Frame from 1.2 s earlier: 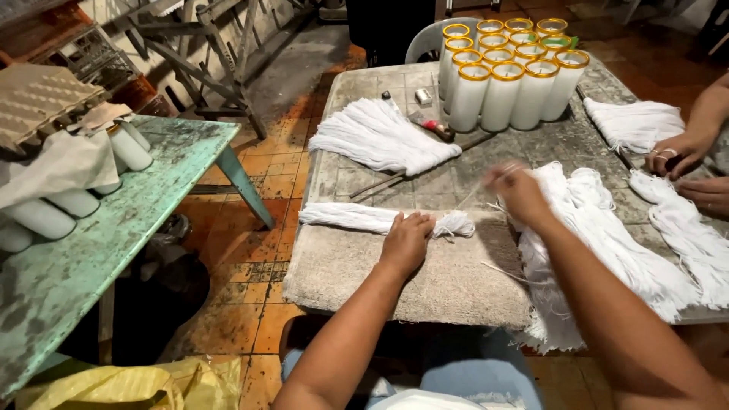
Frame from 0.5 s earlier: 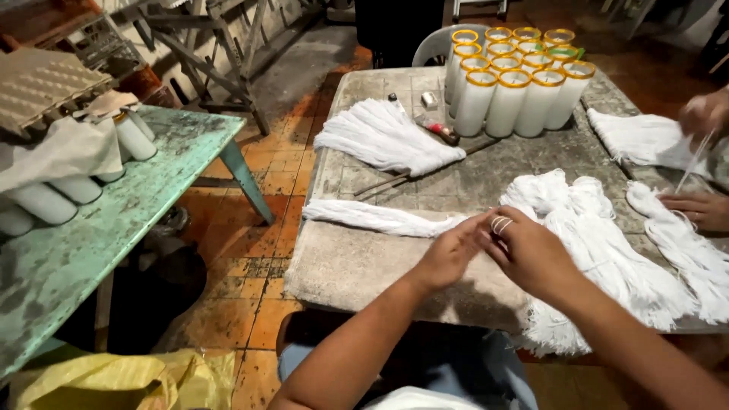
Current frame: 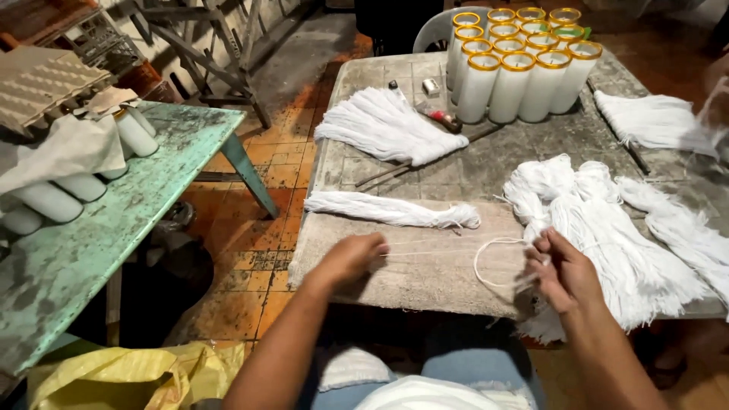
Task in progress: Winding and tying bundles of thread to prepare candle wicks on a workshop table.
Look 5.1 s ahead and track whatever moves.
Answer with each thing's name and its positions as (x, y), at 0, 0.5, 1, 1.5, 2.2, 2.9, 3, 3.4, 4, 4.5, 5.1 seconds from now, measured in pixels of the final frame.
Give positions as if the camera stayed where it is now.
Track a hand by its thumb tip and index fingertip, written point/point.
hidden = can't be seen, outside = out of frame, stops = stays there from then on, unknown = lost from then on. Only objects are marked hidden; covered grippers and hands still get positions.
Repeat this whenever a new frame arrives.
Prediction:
white wick thread strand: (476, 253) (477, 258) (476, 259) (487, 248) (494, 272) (472, 281) (481, 276) (493, 273) (502, 286) (504, 280) (522, 270)
left hand: (384, 239)/(390, 257) (348, 239)/(347, 238) (362, 253)/(360, 254) (362, 263)/(359, 261) (464, 276)/(473, 267) (461, 290)/(463, 290) (449, 274)/(450, 272) (456, 281)/(456, 279) (451, 281)/(450, 283) (454, 280)/(459, 278) (461, 297)/(455, 299)
right hand: (546, 233)/(549, 238) (557, 243)/(559, 249) (555, 245)/(555, 248) (586, 246)/(585, 248) (462, 270)/(459, 265) (446, 286)/(448, 284) (450, 279)/(456, 277) (469, 269)/(467, 276) (474, 278)/(473, 280) (485, 285)/(486, 299) (577, 240)/(565, 207)

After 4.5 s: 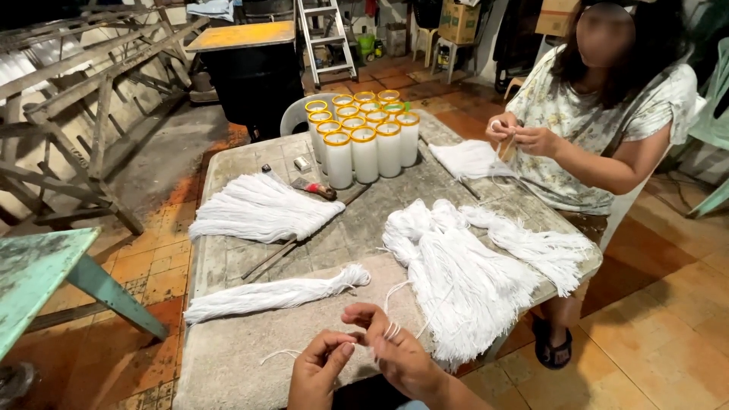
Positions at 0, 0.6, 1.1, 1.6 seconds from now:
white wick thread strand: (390, 330) (403, 314) hidden hidden
left hand: (351, 346)/(355, 342) (363, 360)/(358, 364) (324, 283)/(326, 280) (338, 282)/(336, 274)
right hand: (370, 344)/(375, 357) (431, 275)/(415, 250) (407, 245)/(404, 239) (354, 275)/(350, 257)

